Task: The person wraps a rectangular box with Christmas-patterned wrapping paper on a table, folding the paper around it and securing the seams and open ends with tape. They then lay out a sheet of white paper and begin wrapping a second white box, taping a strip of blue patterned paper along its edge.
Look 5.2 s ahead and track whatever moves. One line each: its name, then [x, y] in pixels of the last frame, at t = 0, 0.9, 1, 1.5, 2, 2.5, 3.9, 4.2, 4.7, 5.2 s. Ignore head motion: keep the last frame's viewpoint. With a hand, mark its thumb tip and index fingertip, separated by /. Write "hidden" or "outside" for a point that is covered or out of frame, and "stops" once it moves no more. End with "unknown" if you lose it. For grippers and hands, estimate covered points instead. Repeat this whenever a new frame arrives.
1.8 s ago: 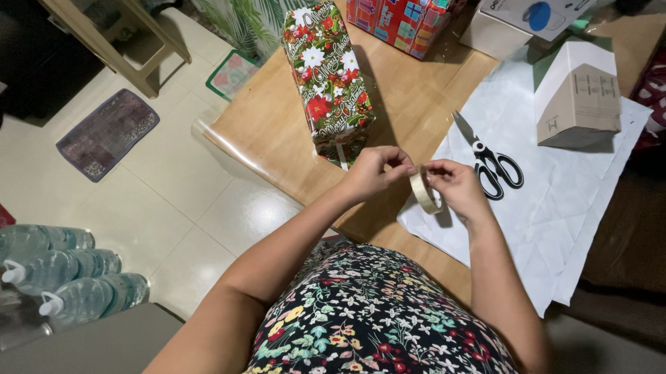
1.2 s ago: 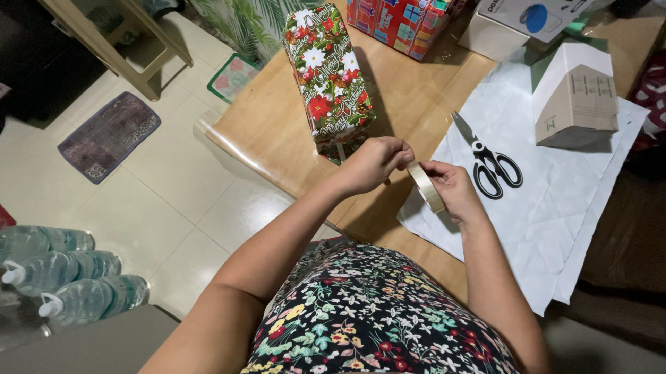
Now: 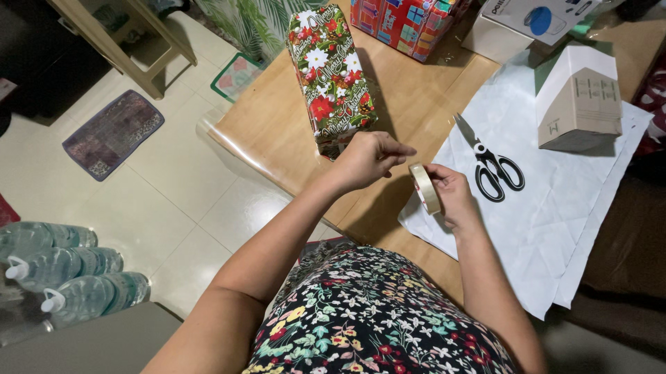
clear tape roll: [425, 189] [407, 199] [407, 199] [402, 199] [400, 199] [399, 198] [432, 172] [428, 179] [431, 186] [431, 186]
black-and-white handled scissors: [484, 157] [484, 157] [484, 157] [487, 165] [457, 178] [454, 176] [467, 165] stops
left hand: [403, 160]/[404, 155] [408, 172]/[417, 140] [409, 169]/[416, 139] [400, 167]/[414, 141] [400, 168]/[415, 141] [401, 168]/[412, 145] [371, 160]/[366, 131] [371, 166]/[368, 140] [372, 168]/[366, 145] [341, 172]/[345, 141]
right hand: [424, 178]/[417, 168] [446, 165]/[439, 156] [487, 170]/[487, 152] [476, 198]/[488, 162] [457, 211]/[456, 174] [460, 205]/[451, 171] [429, 197]/[434, 189] [423, 188]/[427, 174] [388, 162]/[387, 162] [366, 154]/[421, 108]

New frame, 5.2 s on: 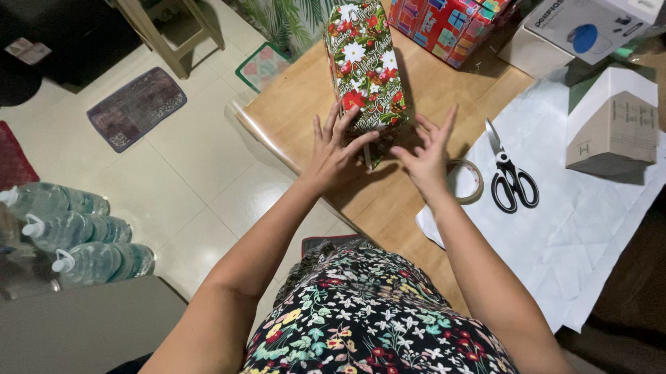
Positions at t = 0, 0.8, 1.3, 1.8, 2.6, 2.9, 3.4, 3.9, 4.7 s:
box in poinsettia Christmas paper: [366, 75] [367, 74] [365, 72] [364, 68] [371, 68] [372, 69] [374, 69] [374, 68] [391, 60]
left hand: [366, 165]/[375, 134] [367, 168]/[370, 150] [364, 157]/[362, 150] [367, 144]/[375, 127] [372, 141]/[380, 128] [375, 142]/[381, 128] [376, 143]/[384, 130] [378, 152]/[379, 128] [388, 129]/[329, 70]
right hand: [393, 149]/[456, 108] [377, 133]/[436, 90] [376, 159]/[415, 118] [376, 136]/[396, 115] [394, 151]/[396, 150] [389, 152]/[397, 148] [392, 152]/[397, 147] [420, 142]/[421, 116] [414, 114]/[421, 84]

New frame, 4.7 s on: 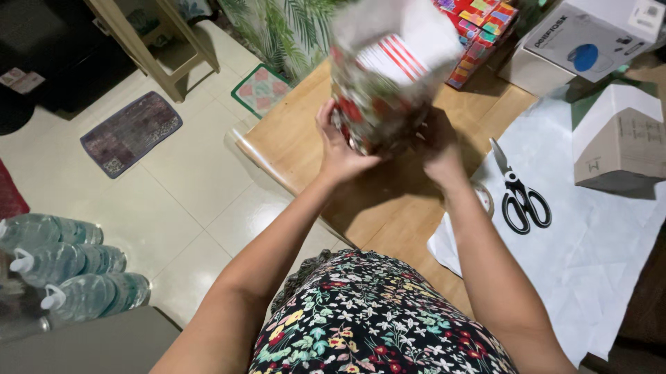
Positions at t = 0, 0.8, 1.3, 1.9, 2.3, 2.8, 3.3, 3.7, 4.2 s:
box in poinsettia Christmas paper: [387, 88] [401, 107] [400, 111] [403, 118] [406, 116] [408, 107] [397, 104] [399, 103] [401, 101]
left hand: [386, 153]/[329, 100] [390, 160]/[333, 85] [388, 163]/[336, 83] [399, 153]/[377, 131] [406, 122]/[408, 90] [403, 90]/[407, 79] [380, 121]/[356, 87] [381, 102]/[361, 70] [375, 64]/[345, 56]
right hand: [411, 138]/[416, 110] [383, 184]/[402, 150] [362, 168]/[382, 129] [442, 131]/[437, 122] [437, 124]/[449, 107] [372, 162]/[382, 129] [369, 162]/[377, 130] [372, 164]/[373, 132] [366, 159]/[370, 121]

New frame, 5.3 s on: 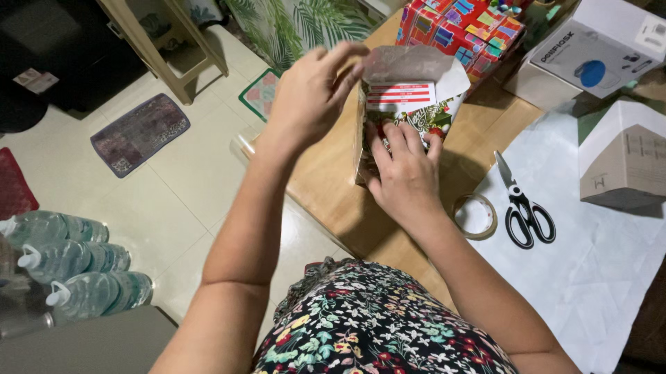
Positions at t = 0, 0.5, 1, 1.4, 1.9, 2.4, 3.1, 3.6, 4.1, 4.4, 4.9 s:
box in poinsettia Christmas paper: [407, 116] [408, 116] [410, 116] [407, 116] [408, 117] [411, 129] [415, 136] [413, 141] [414, 145] [418, 143] [423, 137]
left hand: [361, 64]/[357, 50] [377, 83]/[367, 60] [381, 90]/[375, 74] [444, 190]/[415, 124] [468, 169]/[438, 140] [391, 183]/[401, 163] [411, 186]/[409, 173] [386, 123]/[366, 108] [400, 129]/[405, 96] [404, 130]/[405, 67] [396, 175]/[413, 129]
right hand: [372, 175]/[376, 137] [375, 174]/[379, 145] [375, 171]/[374, 128] [453, 127]/[446, 111] [438, 113]/[456, 98] [467, 165]/[459, 143] [422, 182]/[438, 173] [453, 102]/[434, 88] [453, 108]/[435, 96] [457, 113]/[440, 98] [468, 137]/[459, 120]

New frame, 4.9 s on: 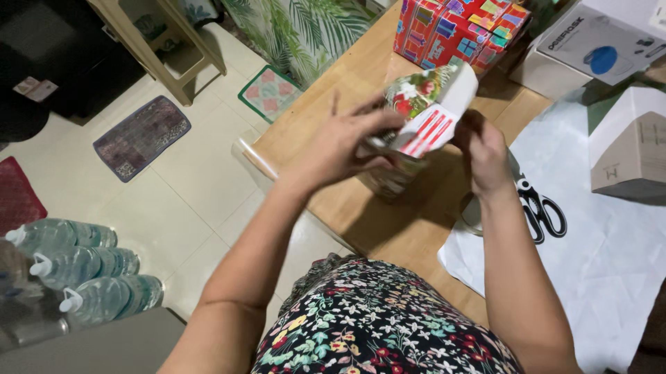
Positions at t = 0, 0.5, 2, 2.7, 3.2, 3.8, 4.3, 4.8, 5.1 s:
box in poinsettia Christmas paper: [414, 132] [410, 139] [401, 135] [404, 138] [401, 136] [402, 143] stops
left hand: [389, 171]/[402, 123] [397, 164]/[387, 130] [446, 187]/[414, 127] [426, 183]/[419, 131] [409, 162]/[415, 129] [379, 112]/[379, 87] [359, 175]/[367, 148] [368, 187]/[349, 176] [382, 206]/[370, 199]
right hand: [460, 130]/[450, 113] [421, 150]/[429, 109] [444, 119]/[455, 101] [452, 100]/[457, 118] [450, 98]/[447, 95] [405, 155]/[408, 140] [378, 187]/[397, 145] [383, 190]/[392, 150] [403, 202]/[393, 170]

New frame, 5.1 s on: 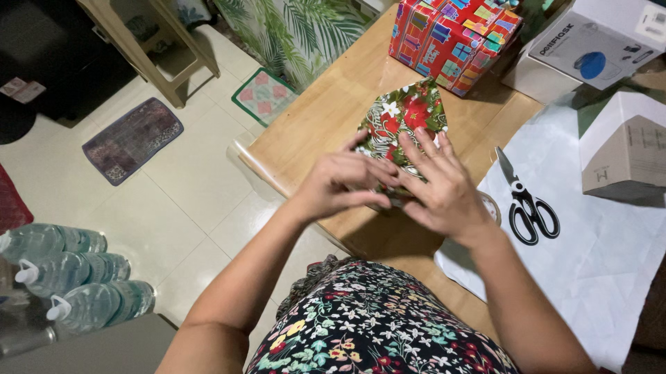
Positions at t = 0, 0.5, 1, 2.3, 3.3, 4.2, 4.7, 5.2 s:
box in poinsettia Christmas paper: [402, 143] [398, 141] [401, 142] [409, 144] [407, 145] [403, 146] [401, 158] [410, 155]
left hand: [385, 206]/[372, 199] [395, 203]/[392, 198] [392, 199]/[366, 113] [386, 198]/[421, 171] [389, 183]/[395, 171] [399, 167]/[391, 165] [384, 112]/[391, 101] [403, 128]/[403, 108]
right hand: [406, 202]/[395, 169] [423, 186]/[399, 169] [415, 197]/[383, 170] [420, 227]/[411, 208] [416, 166]/[441, 175] [431, 135]/[443, 100] [427, 118]/[425, 106] [427, 114]/[429, 105]

